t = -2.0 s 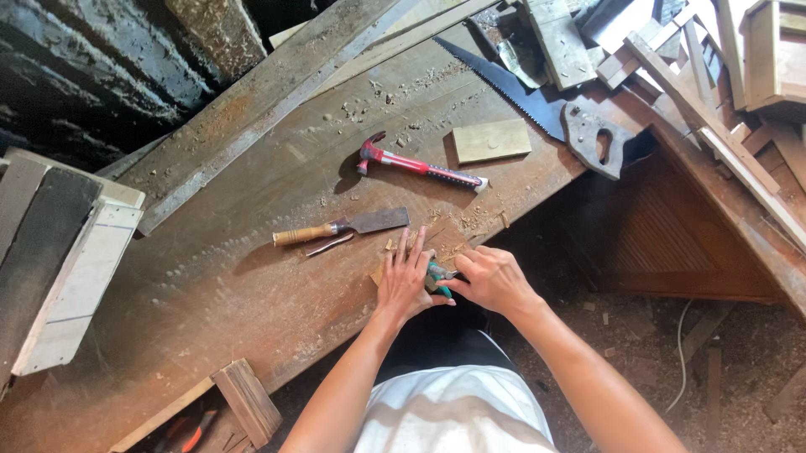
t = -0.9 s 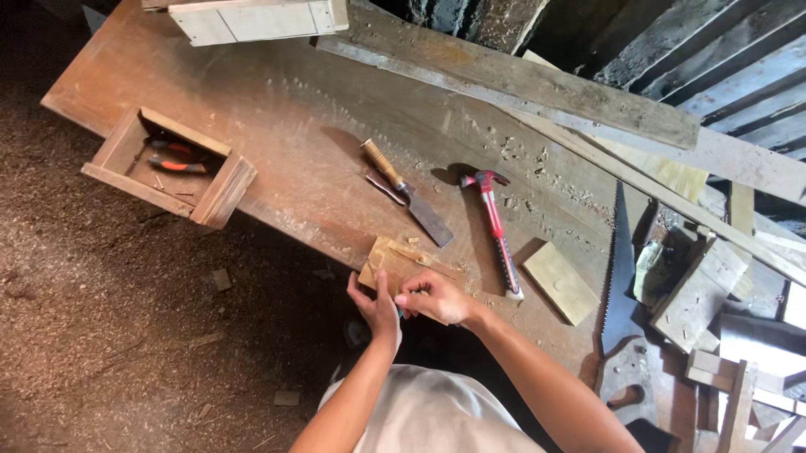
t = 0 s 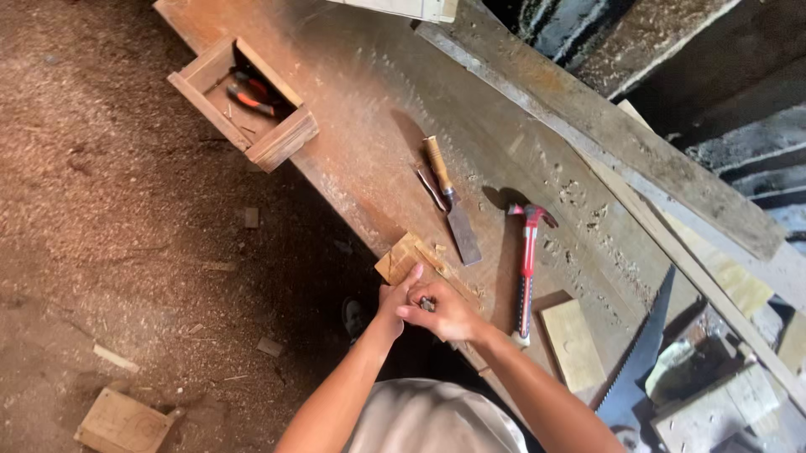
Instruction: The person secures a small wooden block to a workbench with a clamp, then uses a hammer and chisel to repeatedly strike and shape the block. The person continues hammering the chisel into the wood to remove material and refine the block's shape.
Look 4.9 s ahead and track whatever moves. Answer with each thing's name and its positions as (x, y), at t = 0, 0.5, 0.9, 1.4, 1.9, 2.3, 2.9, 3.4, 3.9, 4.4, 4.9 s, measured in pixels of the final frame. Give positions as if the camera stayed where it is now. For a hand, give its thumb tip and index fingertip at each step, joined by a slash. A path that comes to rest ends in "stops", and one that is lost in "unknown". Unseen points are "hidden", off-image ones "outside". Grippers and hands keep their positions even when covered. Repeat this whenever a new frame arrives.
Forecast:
left hand: (419, 269)/(420, 281) (418, 267)/(418, 284) (418, 269)/(421, 280) (418, 267)/(420, 281) (418, 268)/(422, 277) (418, 268)/(422, 274) (419, 267)/(423, 276) (418, 267)/(423, 269) (417, 268)/(419, 262) stops
right hand: (400, 314)/(414, 317) (406, 302)/(415, 316) (409, 300)/(426, 317) (406, 314)/(425, 317) (419, 319)/(433, 318) (418, 315)/(434, 317) (431, 354)/(431, 332) (396, 315)/(404, 292) (444, 317)/(422, 289) (441, 319)/(417, 286) (444, 317)/(418, 294)

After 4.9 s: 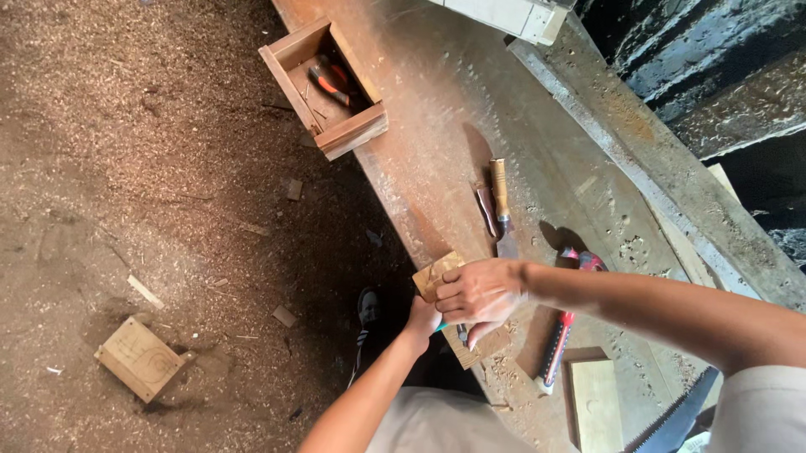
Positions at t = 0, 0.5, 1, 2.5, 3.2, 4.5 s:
right hand: (474, 350)/(454, 318) (478, 349)/(460, 307) (452, 344)/(463, 318) (435, 343)/(447, 330) (470, 346)/(456, 308) (464, 347)/(465, 299)

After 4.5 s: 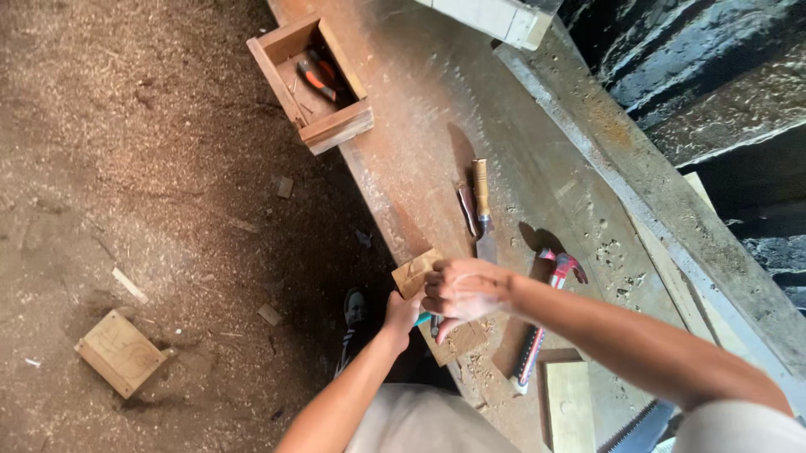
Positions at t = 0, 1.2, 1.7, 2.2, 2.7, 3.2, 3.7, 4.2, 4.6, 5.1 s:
green metal C-clamp: (428, 321) (430, 330) (459, 324) (465, 316) (463, 315) (429, 330) (433, 333) (436, 332) (457, 321) (442, 332)
small brown wooden block: (440, 306) (437, 319) (443, 327) (438, 317) (440, 314) (441, 321) stops
left hand: (429, 287)/(431, 287) (413, 311)/(386, 271) (470, 331)/(473, 332) (485, 337)/(465, 326) (479, 339)/(472, 325) (429, 332)/(450, 316) (438, 359)/(438, 345) (443, 357)/(457, 332) (453, 331)/(460, 328) (441, 358)/(451, 333)
right hand: (449, 345)/(451, 297) (432, 357)/(455, 305) (414, 366)/(451, 347) (409, 315)/(454, 323) (420, 311)/(456, 318) (473, 300)/(447, 297) (485, 290)/(467, 321) (461, 295)/(452, 309) (461, 296)/(454, 312) (478, 312)/(460, 313)

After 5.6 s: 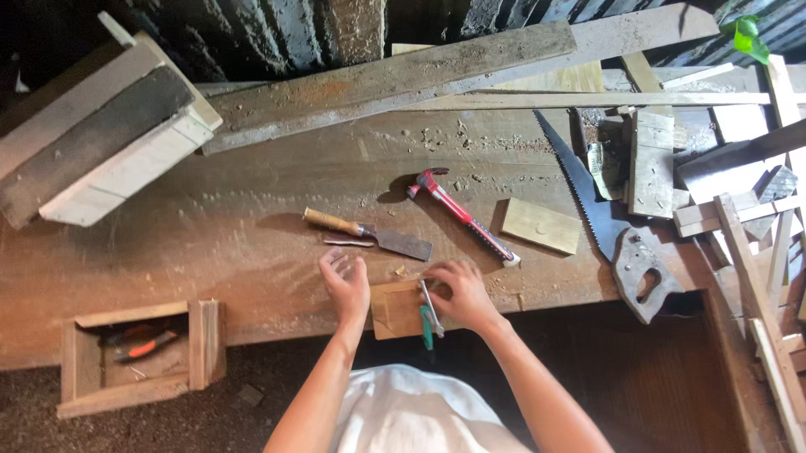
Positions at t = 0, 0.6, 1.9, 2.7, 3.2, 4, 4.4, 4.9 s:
wooden-handled chisel: (368, 234) (373, 236) (357, 258) (358, 254) (365, 253) (378, 236) (378, 233) (371, 242)
red claw hammer: (458, 213) (458, 213) (457, 207) (457, 204) (456, 204) (373, 123) (330, 108) (328, 128)
left hand: (359, 259)/(339, 249) (342, 207)/(318, 215) (282, 253)/(314, 237) (281, 243)/(313, 232) (297, 236)/(327, 228) (351, 199)/(354, 203) (355, 190)/(355, 206) (336, 206)/(337, 222)
right hand: (429, 296)/(429, 275) (443, 247)/(443, 238) (468, 228)/(472, 212) (471, 226)/(474, 210) (471, 224)/(474, 207) (397, 141)/(403, 124) (353, 118)/(350, 100) (348, 135)/(341, 114)

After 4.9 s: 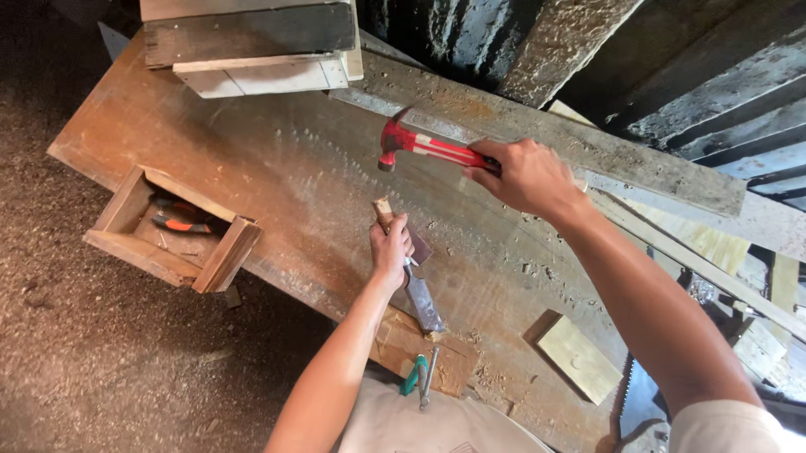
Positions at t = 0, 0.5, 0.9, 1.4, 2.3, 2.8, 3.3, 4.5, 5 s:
wooden-handled chisel: (409, 266) (392, 275) (382, 284) (378, 277) (379, 277) (379, 279) (384, 276) (357, 305) (365, 304)
red claw hammer: (451, 154) (404, 170) (359, 174) (341, 181) (341, 187) (326, 165) (357, 169) (368, 184) (269, 206)
left hand: (404, 214)/(395, 228) (379, 229)/(374, 243) (361, 239)/(360, 250) (358, 234)/(355, 244) (356, 235)/(355, 246) (353, 236)/(355, 239) (355, 231)/(357, 234) (316, 274)/(319, 279) (328, 270)/(327, 270)
right hand: (463, 172)/(471, 149) (424, 187)/(421, 165) (377, 183)/(373, 164) (351, 188)/(349, 176) (353, 192)/(349, 180) (343, 178)/(346, 157) (373, 183)/(374, 163) (380, 196)/(379, 178) (283, 213)/(284, 195)

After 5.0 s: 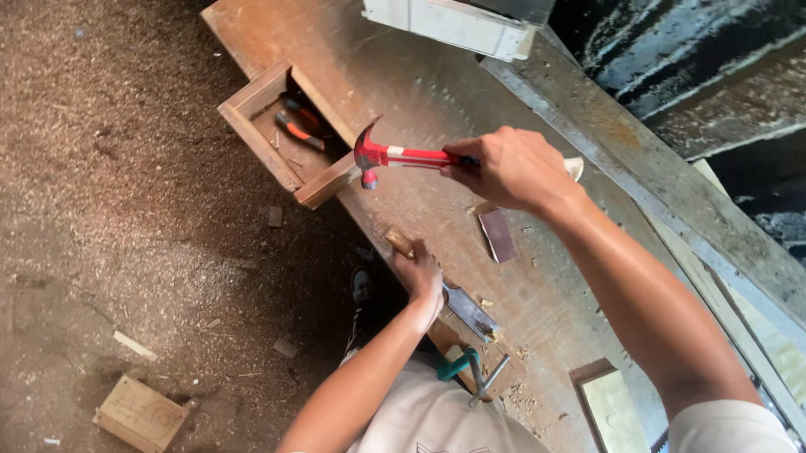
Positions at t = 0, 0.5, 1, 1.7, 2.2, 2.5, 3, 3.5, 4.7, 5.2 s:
red claw hammer: (429, 159) (423, 182) (420, 158) (429, 165) (435, 163) (418, 161) (421, 158) (425, 168) (426, 169) (430, 184)
right hand: (444, 171)/(444, 153) (433, 184)/(437, 174) (429, 168)/(432, 159) (441, 177)/(441, 162) (448, 171)/(452, 161) (434, 173)/(432, 158) (440, 169)/(438, 151) (433, 176)/(442, 174) (437, 179)/(434, 167) (438, 192)/(448, 187)

